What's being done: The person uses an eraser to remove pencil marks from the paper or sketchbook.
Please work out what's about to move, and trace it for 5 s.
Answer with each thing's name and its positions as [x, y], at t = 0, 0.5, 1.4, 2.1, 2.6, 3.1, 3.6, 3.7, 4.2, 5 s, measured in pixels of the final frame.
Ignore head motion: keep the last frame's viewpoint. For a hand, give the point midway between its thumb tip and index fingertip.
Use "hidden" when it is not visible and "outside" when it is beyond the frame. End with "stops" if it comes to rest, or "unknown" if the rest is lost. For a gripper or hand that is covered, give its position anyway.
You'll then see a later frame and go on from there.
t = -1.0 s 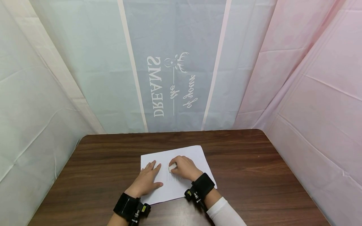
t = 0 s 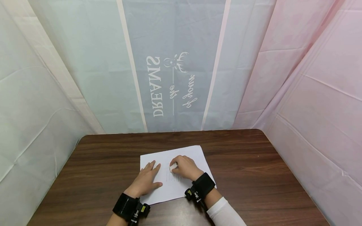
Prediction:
small white eraser: [173, 166] [175, 166] [176, 166] [178, 166] [178, 166] [179, 166] stops
right hand: [173, 171] [174, 170] [176, 169] [178, 170] [179, 169] [180, 169] [181, 169] stops

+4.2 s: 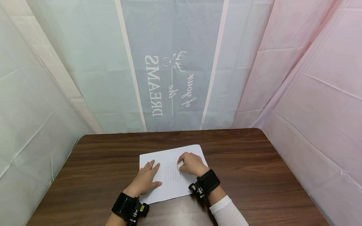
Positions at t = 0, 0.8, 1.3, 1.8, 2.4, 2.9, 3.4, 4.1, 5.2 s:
small white eraser: [180, 164] [181, 164] [182, 165] [183, 165] [185, 164] [185, 164] [187, 165] [188, 164] [188, 160]
right hand: [181, 168] [182, 168] [184, 168] [185, 168] [186, 168] [187, 168] [189, 169] [190, 169] [188, 164]

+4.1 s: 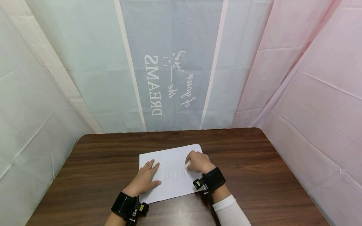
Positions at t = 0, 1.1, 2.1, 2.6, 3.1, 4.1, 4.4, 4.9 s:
small white eraser: [188, 164] [188, 159] [170, 164] [169, 164] [169, 164] stops
right hand: [190, 168] [187, 164] [169, 166] [168, 167] [168, 167] [170, 167] stops

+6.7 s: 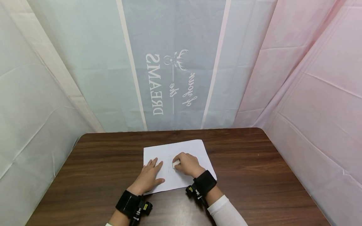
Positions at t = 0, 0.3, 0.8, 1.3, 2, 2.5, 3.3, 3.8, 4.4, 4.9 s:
small white eraser: [176, 163] [177, 163] [178, 163] [179, 163] [180, 163] [181, 162] [182, 163] [183, 163] stops
right hand: [176, 166] [176, 166] [177, 166] [178, 166] [179, 166] [181, 166] [183, 166] [184, 166] stops

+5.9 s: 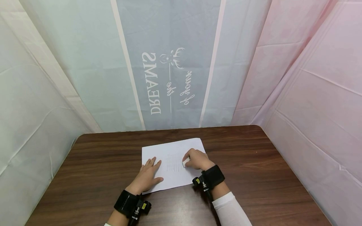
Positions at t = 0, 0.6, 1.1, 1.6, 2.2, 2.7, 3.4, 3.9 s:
small white eraser: [186, 161] [187, 161] [188, 162] [189, 162] [191, 161] [190, 161] [185, 156] [176, 159]
right hand: [187, 166] [188, 166] [189, 166] [190, 166] [192, 166] [191, 166] [184, 159] [175, 163]

